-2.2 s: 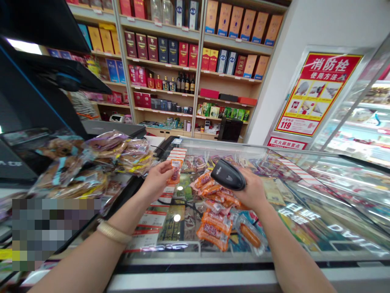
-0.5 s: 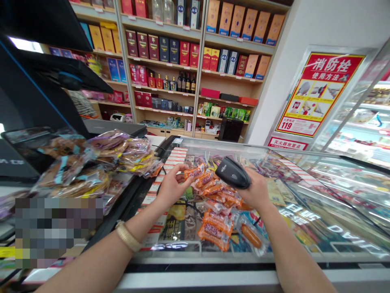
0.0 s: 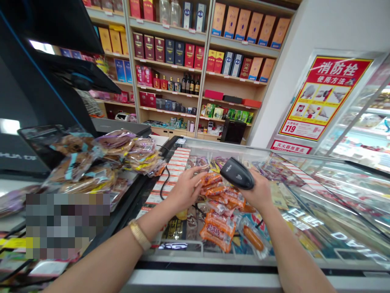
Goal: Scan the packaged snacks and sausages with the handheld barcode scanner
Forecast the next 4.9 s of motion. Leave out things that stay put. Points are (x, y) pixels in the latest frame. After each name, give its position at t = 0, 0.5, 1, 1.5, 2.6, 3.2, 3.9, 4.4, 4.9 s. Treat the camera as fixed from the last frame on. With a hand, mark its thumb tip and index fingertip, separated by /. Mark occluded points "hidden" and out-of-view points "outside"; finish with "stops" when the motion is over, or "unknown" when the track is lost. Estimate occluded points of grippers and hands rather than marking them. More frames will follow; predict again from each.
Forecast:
black handheld barcode scanner: (237, 173) (235, 175) (233, 175) (232, 176) (232, 177) (227, 183) (236, 174) stops
small orange sausage packet: (160, 170) hidden hidden hidden hidden (186, 170) (194, 173) (213, 176) (210, 178)
left hand: (198, 183)/(208, 173) (169, 176)/(169, 172) (172, 179)/(170, 177) (168, 180)/(167, 181) (171, 174)/(172, 173) (181, 169)/(179, 167) (188, 174)/(190, 176) (203, 194)/(222, 188) (198, 186)/(212, 174)
right hand: (235, 181)/(236, 176) (234, 182)/(237, 182) (233, 183)/(233, 176) (232, 184)/(232, 172) (230, 185)/(231, 177) (227, 191)/(230, 186) (234, 182)/(235, 175) (237, 179)/(240, 178) (236, 181)/(237, 174)

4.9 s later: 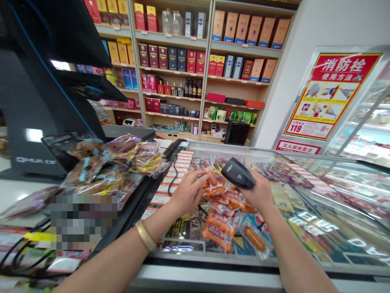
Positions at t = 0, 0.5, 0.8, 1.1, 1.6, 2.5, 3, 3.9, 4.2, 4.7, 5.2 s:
black handheld barcode scanner: (238, 174) (240, 174) (239, 175) (237, 176) (238, 176) (229, 182) (247, 167) (264, 162) (256, 164) (246, 170) (244, 172)
clear snack pack with purple label: (32, 202) (32, 202) (33, 200) (35, 203) (90, 194) (194, 177) (199, 173) (244, 171) (240, 169) stops
clear snack pack with blue label: (84, 171) (84, 171) (84, 171) (84, 171) (84, 171) hidden hidden hidden hidden (86, 167) (60, 166)
left hand: (200, 187)/(213, 175) (118, 177)/(122, 162) (30, 208)/(42, 184) (25, 207)/(39, 198) unknown
right hand: (237, 182)/(238, 175) (237, 182)/(240, 177) (238, 182)/(238, 176) (237, 184)/(237, 177) (236, 184)/(238, 177) (225, 193)/(230, 186) (245, 177)/(248, 175) (258, 169)/(262, 171) (252, 172)/(256, 174) (243, 177)/(247, 172) (241, 179)/(245, 175)

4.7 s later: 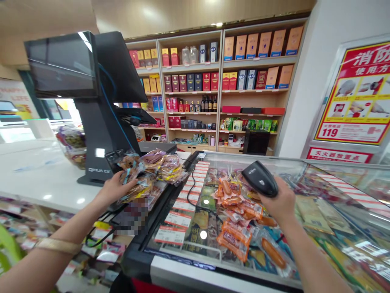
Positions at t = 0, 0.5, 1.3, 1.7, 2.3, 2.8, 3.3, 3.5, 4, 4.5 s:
black handheld barcode scanner: (260, 178) (258, 180) (236, 197) (236, 194) (284, 172) (276, 174) (256, 182) (254, 183) (239, 195) (228, 201)
clear snack pack with blue label: (129, 174) (115, 173) (202, 178) (206, 179) (255, 173) (251, 176) stops
clear snack pack with blue label: (140, 186) (140, 186) (140, 186) (140, 186) (140, 186) (140, 186) (140, 185) (139, 186) (154, 179) (194, 177)
left hand: (139, 178)/(126, 175) (110, 178)/(112, 180) (201, 187)/(200, 180) (204, 189)/(204, 180) (242, 179)/(254, 169) (226, 193)/(233, 174) (144, 191)/(142, 177) (140, 195)/(139, 182) (151, 191)/(155, 168) (181, 187)/(199, 167)
right hand: (258, 186)/(262, 181) (255, 188)/(259, 184) (238, 202)/(238, 196) (235, 202)/(239, 195) (274, 178)/(281, 177) (269, 180)/(276, 182) (251, 189)/(258, 187) (250, 190)/(256, 189) (240, 201)/(241, 193) (236, 208)/(232, 199)

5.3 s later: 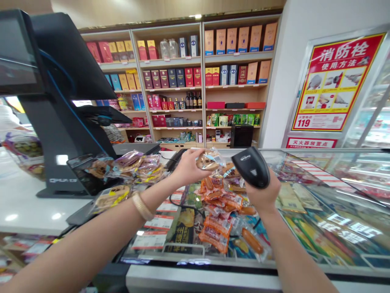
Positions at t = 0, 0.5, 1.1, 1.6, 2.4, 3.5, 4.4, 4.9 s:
black handheld barcode scanner: (251, 167) (255, 164) (238, 174) (234, 177) (206, 200) (251, 174) (225, 189) (216, 195)
clear snack pack with blue label: (210, 160) (233, 166) hidden hidden (233, 168) stops
clear snack pack with yellow label: (112, 197) (112, 197) (120, 192) (113, 198) (178, 192) (203, 162) (201, 174) (201, 174)
left hand: (210, 173)/(206, 151) (240, 172)/(234, 158) (130, 195)/(125, 177) (109, 205)/(114, 182) (164, 205)/(181, 172) (206, 172)/(202, 158) (139, 192)/(134, 175) (128, 209)/(120, 188)
right hand: (243, 175)/(250, 173) (249, 173)/(254, 172) (234, 180)/(239, 179) (231, 184)/(235, 180) (209, 206)/(208, 195) (242, 178)/(248, 174) (223, 193)/(225, 186) (216, 199)/(217, 192)

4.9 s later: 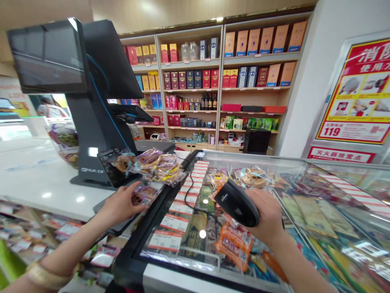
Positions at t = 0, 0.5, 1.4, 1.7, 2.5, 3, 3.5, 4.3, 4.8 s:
black handheld barcode scanner: (237, 203) (236, 205) (225, 211) (225, 208) (236, 194) (244, 189) (245, 192) (235, 197) (228, 180)
clear snack pack with purple label: (145, 194) (146, 194) (177, 178) (184, 182) (217, 177) (213, 176) (213, 176) (213, 176) hidden
clear snack pack with purple label: (150, 156) (150, 156) (150, 156) (150, 156) (150, 156) (150, 156) (151, 155) (172, 153) (199, 165)
left hand: (146, 204)/(139, 182) (146, 206)/(142, 180) (172, 189)/(171, 170) (179, 192)/(179, 172) (215, 178)/(213, 169) (199, 171)/(201, 164) (159, 162)/(150, 155) (174, 160)/(177, 161) (199, 173)/(193, 159)
right hand: (237, 208)/(238, 200) (237, 209)/(237, 199) (228, 217)/(228, 206) (230, 217)/(229, 208) (238, 202)/(238, 193) (246, 197)/(246, 186) (242, 198)/(245, 189) (230, 204)/(237, 197) (231, 189)/(231, 185)

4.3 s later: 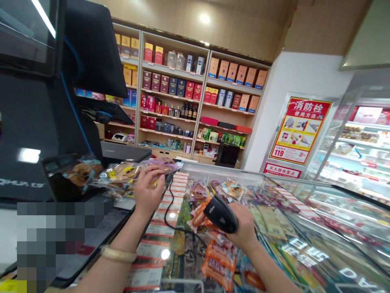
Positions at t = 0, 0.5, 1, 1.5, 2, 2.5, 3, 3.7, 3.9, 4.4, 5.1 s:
black handheld barcode scanner: (221, 214) (213, 196) (213, 205) (214, 200) (219, 199) (215, 202) (211, 205) (210, 208) (210, 207) (209, 204) (214, 202)
clear snack pack with purple label: (162, 167) (187, 181) (182, 181) (189, 184) (192, 190) (196, 191) (196, 191) (196, 191) (196, 191) hidden hidden
clear snack pack with yellow label: (122, 173) (122, 173) (122, 173) (122, 173) (122, 173) (122, 173) (125, 171) (140, 159) (173, 166) (188, 174) (194, 190)
left hand: (161, 175)/(163, 175) (184, 188)/(179, 173) (178, 190)/(180, 185) (182, 194)/(186, 188) (186, 191)/(178, 184) (178, 190)/(182, 185) (135, 179)/(115, 175) (144, 172)/(141, 164) (167, 178)/(169, 171) (178, 184)/(182, 178) (191, 197)/(192, 189)
right hand: (217, 221)/(222, 214) (217, 205)/(217, 201) (214, 210)/(216, 208) (216, 209)/(218, 209) (220, 207)/(220, 204) (215, 209)/(218, 208) (213, 213)/(214, 210) (210, 215)/(212, 207) (210, 214)/(212, 209) (213, 214)/(213, 210) (215, 210)/(217, 210)

